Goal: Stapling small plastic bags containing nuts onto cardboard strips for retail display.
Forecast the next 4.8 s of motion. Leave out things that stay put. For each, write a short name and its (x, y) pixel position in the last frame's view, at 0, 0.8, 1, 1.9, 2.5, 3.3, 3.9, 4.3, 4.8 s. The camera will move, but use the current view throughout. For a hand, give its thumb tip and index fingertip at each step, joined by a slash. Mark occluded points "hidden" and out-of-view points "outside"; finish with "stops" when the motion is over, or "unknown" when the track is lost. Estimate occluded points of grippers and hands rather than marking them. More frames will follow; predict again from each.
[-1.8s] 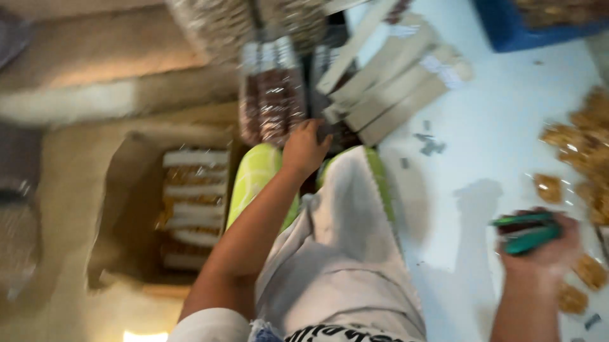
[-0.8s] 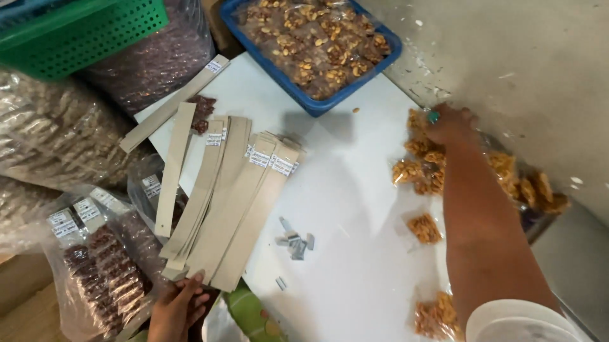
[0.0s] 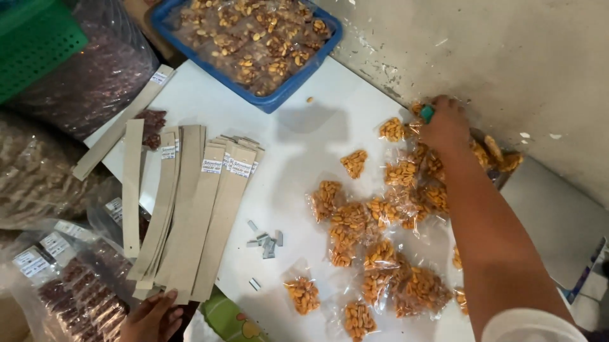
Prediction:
green stapler: (426, 113) (443, 137) (432, 148) (376, 256) (296, 331) (270, 340) (277, 283) (329, 257) (290, 286)
labeled cardboard strip: (193, 228) (170, 257) (166, 262) (85, 269) (219, 270) (186, 290) (199, 265) (134, 340) (118, 304)
pile of small nut bags: (400, 219) (387, 223) (388, 231) (385, 260) outside stops
small bag of nuts: hidden hidden hidden hidden hidden hidden (283, 310) (283, 310) (273, 297)
right hand: (419, 126)/(437, 102) (436, 153)/(453, 128) (421, 158)/(427, 135) (357, 268)/(371, 260) outside/(277, 339) (257, 313)/(258, 317) (249, 306)/(272, 289) (312, 277)/(321, 263) (288, 311)/(294, 284)

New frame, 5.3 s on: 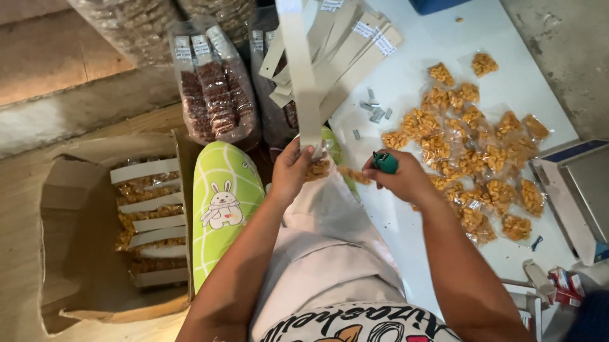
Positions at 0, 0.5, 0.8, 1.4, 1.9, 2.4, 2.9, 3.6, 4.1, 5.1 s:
green stapler: (384, 163) (374, 141) (380, 124) (451, 125) (418, 161) (380, 155) (400, 136) (444, 170) (427, 160) (407, 183)
labeled cardboard strip: (302, 76) (345, 72) (360, 70) (378, 77) (348, 82) (359, 95) (373, 79) (355, 110) (338, 119) (326, 111)
small bag of nuts: (317, 169) hidden hidden hidden hidden hidden hidden (334, 214) (332, 208) (330, 210)
small bag of nuts: (354, 175) (342, 171) (343, 163) (342, 182) (342, 183) hidden hidden hidden hidden hidden
small bag of nuts: hidden hidden hidden hidden (375, 182) (347, 184) (356, 176) (343, 193) (339, 186) (335, 182)
small bag of nuts: hidden hidden hidden hidden hidden hidden hidden (403, 166) (400, 166) (369, 190)
left hand: (316, 148)/(315, 135) (333, 153)/(337, 140) (330, 155)/(331, 132) (335, 160)/(340, 151) (343, 156)/(341, 145) (333, 149)/(350, 156) (346, 163)/(348, 146) (341, 168)/(341, 169) (337, 163)/(336, 164) (328, 162)/(330, 151)
right hand: (367, 176)/(367, 169) (344, 150)/(353, 143) (386, 91)/(372, 109) (427, 125)/(434, 129) (395, 174)/(398, 168) (356, 168)/(362, 161) (393, 115)/(390, 125) (420, 177)/(434, 171) (412, 168)/(423, 163) (385, 192)/(382, 183)

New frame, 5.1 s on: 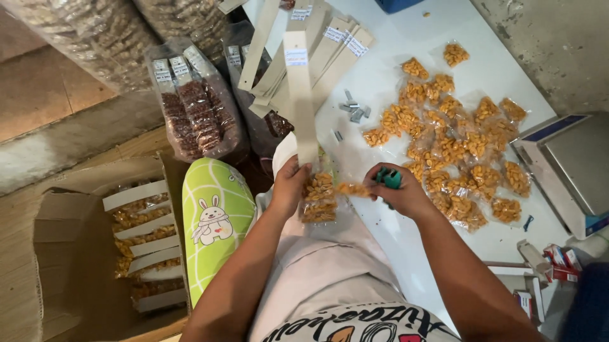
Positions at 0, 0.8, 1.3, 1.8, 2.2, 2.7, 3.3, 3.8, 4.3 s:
green stapler: (388, 179) (363, 162) (356, 146) (385, 162) (397, 157) (364, 149) (350, 149) (428, 153) (381, 152)
labeled cardboard strip: (303, 116) (341, 105) (378, 102) (302, 134) (314, 127) (334, 115) (360, 123) (309, 135) (328, 128)
small bag of nuts: (318, 213) (326, 213) (322, 219) (318, 224) (323, 223) (322, 221) (323, 226) stops
small bag of nuts: (353, 189) (335, 184) (325, 185) (317, 187) (325, 186) hidden hidden hidden hidden
small bag of nuts: hidden hidden hidden hidden (364, 181) (334, 178) (339, 188) (324, 183) hidden
left hand: (310, 166)/(312, 155) (323, 165)/(326, 152) (340, 174)/(342, 148) (307, 166)/(306, 162) (323, 165)/(315, 153) (323, 162)/(326, 152) (335, 176)/(335, 151) (314, 159)/(312, 160) (317, 155)/(322, 155)
right hand: (368, 189)/(365, 181) (340, 168)/(347, 166) (377, 113)/(356, 128) (394, 166)/(392, 157) (377, 173)/(377, 164) (341, 158)/(348, 155) (370, 115)/(354, 125) (420, 160)/(434, 151) (364, 159)/(365, 155)

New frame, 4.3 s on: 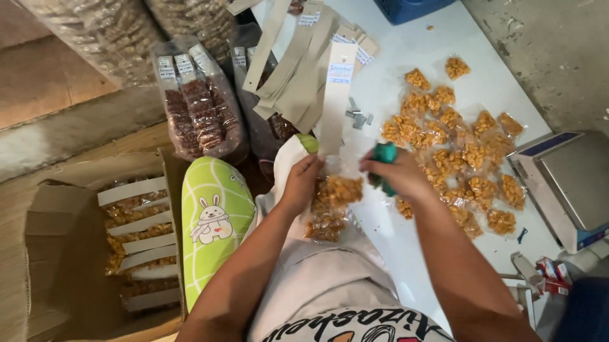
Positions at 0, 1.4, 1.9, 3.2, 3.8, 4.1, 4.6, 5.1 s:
green stapler: (383, 159) (438, 165) (373, 142) (421, 163) (373, 136) (385, 124) (386, 130) (424, 158)
labeled cardboard strip: (331, 133) (303, 146) (342, 138) (308, 152) (337, 141) (340, 143) (342, 146) (326, 151)
small bag of nuts: (343, 189) (319, 174) hidden hidden hidden hidden hidden hidden
small bag of nuts: hidden hidden (337, 166) (318, 168) hidden hidden hidden hidden
small bag of nuts: hidden hidden hidden hidden (341, 164) (343, 166) (340, 165) (327, 168)
left hand: (319, 159)/(323, 159) (310, 154)/(301, 153) (331, 142)/(337, 140) (306, 154)/(304, 149) (325, 137)/(327, 131) (330, 142)/(333, 125) (329, 148)/(328, 133) (324, 145)/(317, 134)
right hand: (366, 165)/(367, 161) (427, 173)/(439, 166) (352, 148)/(357, 142) (411, 172)/(422, 159) (346, 141)/(354, 140) (382, 98)/(372, 110) (381, 112)/(382, 120) (400, 164)/(404, 158)

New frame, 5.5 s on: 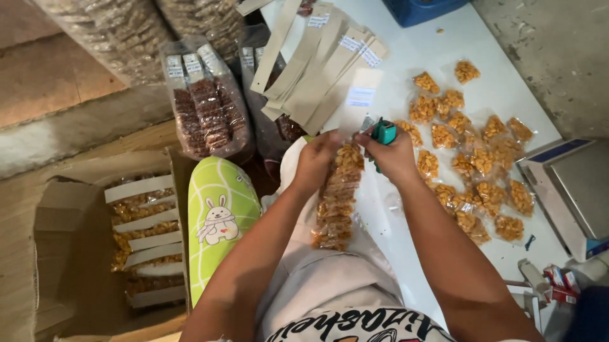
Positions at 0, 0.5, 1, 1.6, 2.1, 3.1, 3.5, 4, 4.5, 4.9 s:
green stapler: (383, 134) (379, 120) (446, 128) (394, 128) (387, 115) (432, 119) (451, 137) (472, 156) (447, 222) (444, 219)
labeled cardboard strip: (346, 152) (353, 157) (327, 157) (344, 159) (346, 160) (338, 161) (113, 185) (143, 212) stops
labeled cardboard strip: hidden hidden hidden hidden hidden hidden hidden hidden (313, 70) (317, 109)
small bag of nuts: (348, 157) (357, 158) (336, 156) hidden hidden hidden hidden hidden hidden hidden
small bag of nuts: hidden hidden hidden (350, 148) (354, 147) (324, 189) (62, 235) hidden hidden hidden
left hand: (339, 134)/(342, 131) (346, 144)/(352, 122) (332, 136)/(327, 130) (347, 123)/(351, 116) (347, 129)/(348, 121) (308, 160)/(311, 163) (33, 216)/(6, 224) (304, 156)/(304, 148) (299, 115)/(291, 120) (284, 155)/(288, 154)
right hand: (359, 138)/(366, 137) (407, 76)/(391, 83) (434, 139)/(447, 131) (369, 135)/(375, 133) (354, 127)/(366, 121) (430, 72)/(414, 77) (391, 94)/(383, 97) (440, 160)/(440, 156) (435, 212)/(437, 207) (427, 225)/(435, 220)

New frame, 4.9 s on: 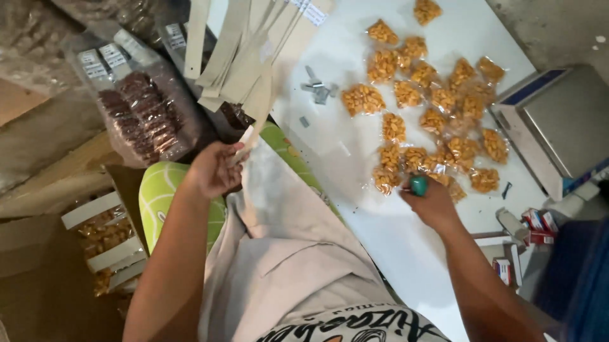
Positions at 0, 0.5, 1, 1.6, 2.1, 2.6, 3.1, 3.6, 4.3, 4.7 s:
green stapler: (417, 185) (392, 184) (364, 151) (363, 130) (341, 143) (383, 162) (351, 152) (348, 149) (373, 140) (459, 180)
labeled cardboard strip: (262, 90) (274, 79) (313, 73) (308, 52) (364, 107) (279, 111) (321, 65) (322, 57) (371, 96) (302, 107)
small bag of nuts: (385, 179) (368, 188) (328, 182) (325, 173) (313, 175) (303, 177) hidden hidden hidden hidden
small bag of nuts: hidden hidden hidden hidden hidden hidden (320, 178) (314, 180) (327, 192) (313, 194)
left hand: (236, 149)/(241, 146) (284, 164)/(284, 156) (322, 155)/(327, 143) (312, 158)/(315, 140) (320, 169)/(320, 146) (300, 160)/(291, 137) (324, 175)/(317, 149) (303, 161)/(308, 144) (311, 170)/(319, 165) (311, 167)/(308, 166)
right hand: (401, 194)/(409, 187) (379, 197)/(383, 182) (339, 163)/(347, 158) (338, 138)/(346, 134) (358, 109)/(339, 122) (376, 170)/(381, 158) (329, 160)/(338, 158) (327, 157)/(337, 157) (368, 129)/(370, 135) (448, 192)/(453, 179)

